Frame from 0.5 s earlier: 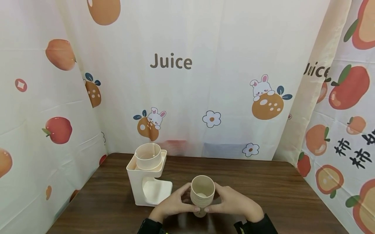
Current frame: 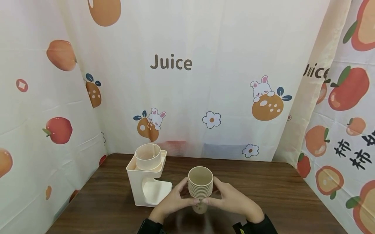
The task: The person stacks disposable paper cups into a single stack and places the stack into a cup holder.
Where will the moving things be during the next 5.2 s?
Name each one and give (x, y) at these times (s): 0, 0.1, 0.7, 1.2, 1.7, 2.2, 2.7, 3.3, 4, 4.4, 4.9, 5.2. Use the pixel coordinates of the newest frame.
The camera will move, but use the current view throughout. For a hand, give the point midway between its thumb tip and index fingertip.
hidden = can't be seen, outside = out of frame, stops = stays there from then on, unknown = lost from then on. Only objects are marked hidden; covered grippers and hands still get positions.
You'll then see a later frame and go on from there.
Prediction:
stack of beige paper cups: (200, 189) (200, 187) (197, 178) (181, 162) (160, 144) (146, 135) (145, 141) (144, 142) (145, 146) stops
left hand: (197, 190) (197, 188) (194, 180) (177, 166) (156, 151) (143, 140) (140, 145) (139, 147) (140, 151) (139, 149) stops
right hand: (204, 191) (204, 189) (202, 179) (185, 164) (166, 148) (154, 139) (151, 144) (151, 144) (152, 150) (151, 147) stops

